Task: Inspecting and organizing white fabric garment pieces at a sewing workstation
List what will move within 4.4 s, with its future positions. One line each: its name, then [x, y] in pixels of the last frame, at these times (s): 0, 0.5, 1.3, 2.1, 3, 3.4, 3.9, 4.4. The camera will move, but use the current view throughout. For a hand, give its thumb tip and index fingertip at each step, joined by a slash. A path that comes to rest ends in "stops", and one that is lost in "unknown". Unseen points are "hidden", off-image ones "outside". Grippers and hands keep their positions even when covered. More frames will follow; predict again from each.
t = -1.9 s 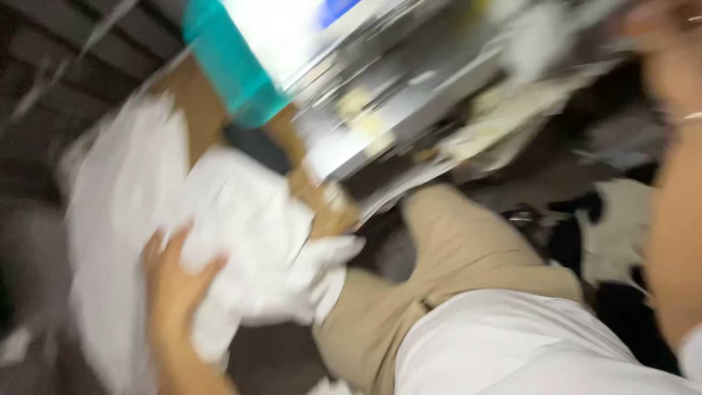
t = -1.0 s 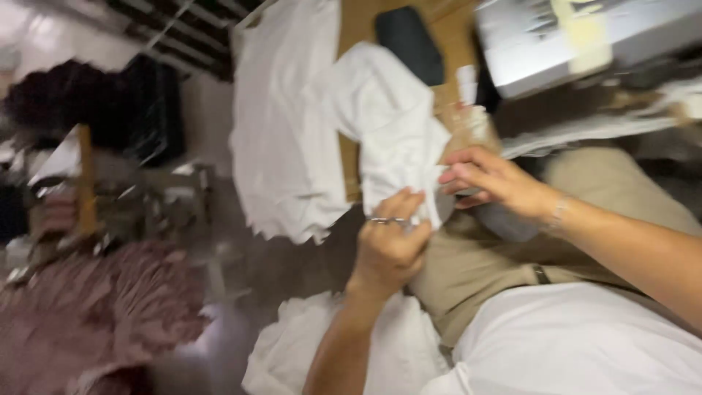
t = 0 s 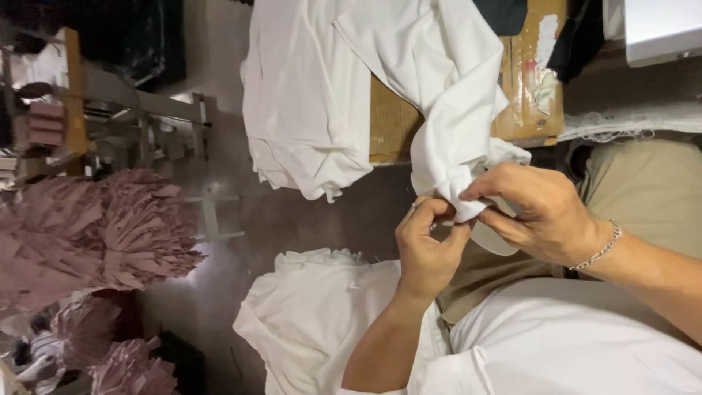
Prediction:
white fabric sleeve piece: [452, 99] [461, 111] [477, 112] [469, 114] [468, 112] [467, 108] [462, 102] [452, 95]
left hand: [471, 220]/[453, 218] [469, 251]/[466, 236] [474, 230]/[464, 235] [514, 282]/[501, 239] [508, 264]/[508, 221] [485, 219]/[479, 223] [492, 251]/[485, 211] [465, 154]/[467, 166]
right hand: [479, 206]/[470, 195] [511, 205]/[517, 206] [546, 210]/[552, 210] [566, 234]/[561, 221] [547, 220]/[549, 207] [548, 204]/[549, 196] [542, 199]/[539, 185] [535, 204]/[538, 201]

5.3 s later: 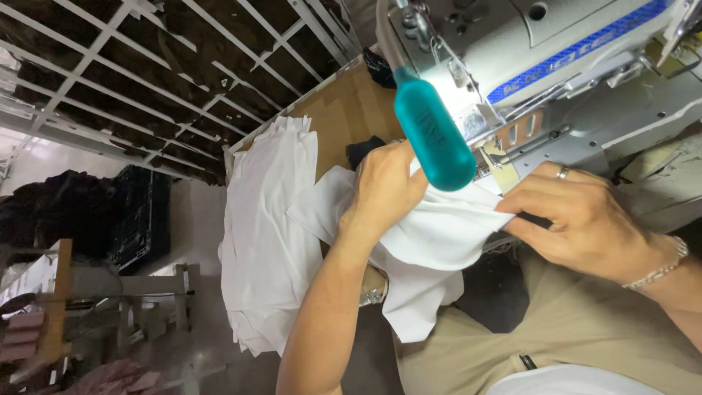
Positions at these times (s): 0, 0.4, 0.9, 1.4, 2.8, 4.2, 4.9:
white fabric sleeve piece: [411, 241] [412, 240] [411, 234] [404, 238] [382, 221] [356, 228] [353, 229]
left hand: [429, 163]/[411, 170] [438, 152]/[426, 155] [438, 146]/[426, 150] [426, 142]/[417, 146] [355, 240]/[368, 210] [464, 232]/[446, 231] [471, 236]/[447, 239]
right hand: [498, 216]/[500, 211] [499, 194]/[502, 194] [487, 198]/[492, 194] [480, 196]/[492, 199] [488, 234]/[490, 229] [501, 260]/[497, 255] [500, 256]/[497, 249]

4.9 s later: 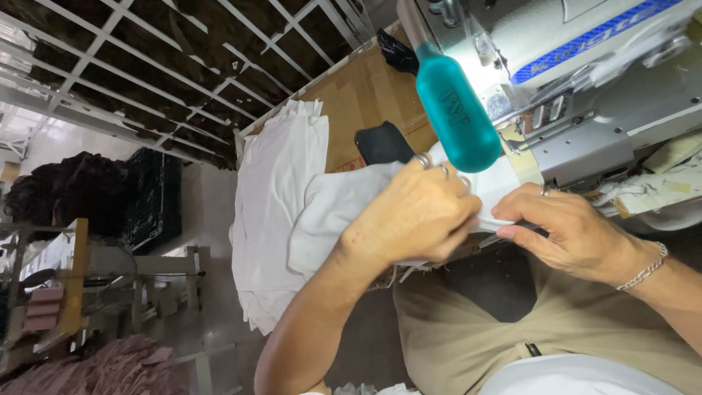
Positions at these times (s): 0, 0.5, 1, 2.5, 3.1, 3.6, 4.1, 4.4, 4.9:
white fabric sleeve piece: [356, 203] [348, 206] [363, 216] [351, 208] stops
left hand: [474, 211]/[449, 213] [478, 220]/[454, 204] [498, 225]/[485, 198] [443, 191]/[449, 207] [435, 180]/[443, 190] [427, 195]/[456, 179] [429, 189]/[453, 174] [419, 190]/[445, 183] [428, 183]/[457, 174]
right hand: [502, 232]/[500, 225] [503, 232]/[499, 225] [504, 225]/[502, 218] [503, 194]/[507, 197] [507, 169]/[518, 189] [508, 174]/[507, 184] [521, 176]/[527, 193] [520, 179]/[513, 184] [524, 182]/[562, 198]

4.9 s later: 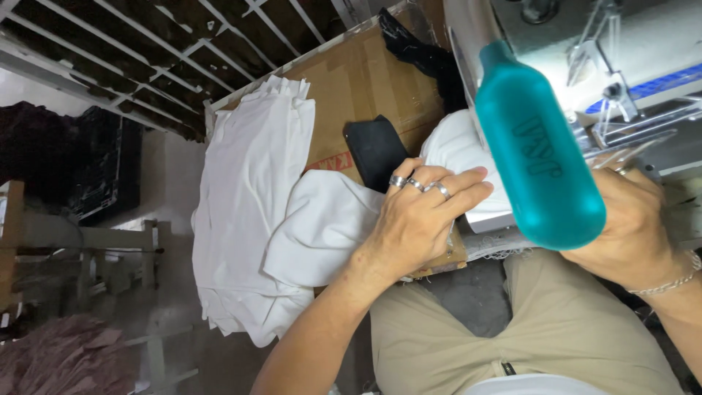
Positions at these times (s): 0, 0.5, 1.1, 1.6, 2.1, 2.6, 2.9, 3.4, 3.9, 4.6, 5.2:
white fabric sleeve piece: [351, 214] [353, 217] [349, 226] [383, 226] [406, 231] [399, 230] [401, 232] [414, 239] [411, 242] [404, 248] [407, 253]
left hand: [452, 194]/[488, 188] [451, 198]/[492, 188] [457, 197]/[486, 185] [434, 238]/[463, 223] [483, 285]/[493, 286] [478, 294]/[486, 296] [466, 302]/[470, 311] [425, 314]/[442, 316] [415, 317]/[434, 322] [451, 341]/[441, 328] [486, 316]/[502, 307]
right hand: [551, 202]/[594, 227] [522, 203]/[555, 202] [561, 193]/[574, 216] [558, 247]/[544, 227] [509, 253]/[510, 261] [508, 254]/[511, 269] [505, 256]/[502, 257] [526, 254]/[517, 247] [526, 251]/[522, 248] [522, 254]/[521, 253] [538, 268]/[517, 255]

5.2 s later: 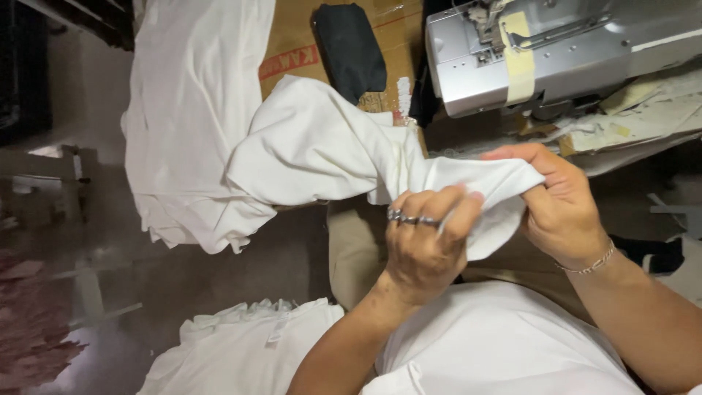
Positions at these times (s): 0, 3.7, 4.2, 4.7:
black fabric piece: [350, 50] [364, 44] [527, 221] [626, 167]
white shirt body with care label: hidden hidden [257, 220] [523, 223]
right hand: [508, 176]/[489, 163] [365, 96]/[358, 40] [556, 213]/[557, 246] [644, 165]/[639, 169]

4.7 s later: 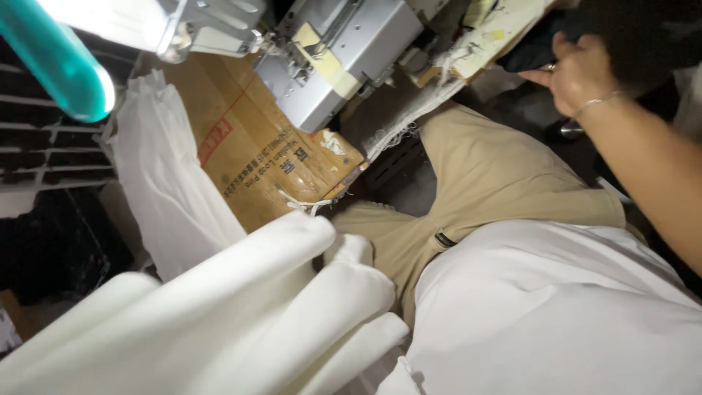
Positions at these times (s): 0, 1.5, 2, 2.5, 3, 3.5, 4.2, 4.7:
white shirt body with care label: [219, 324] [204, 175] [234, 232] [231, 213] [218, 222] [229, 217] [209, 228] [220, 211]
left hand: outside/[275, 362] outside [236, 317]/[211, 303] [323, 209]/[315, 196] [312, 222]/[302, 210] [323, 210]/[311, 197] [284, 227]/[276, 230] [279, 255]/[268, 242]

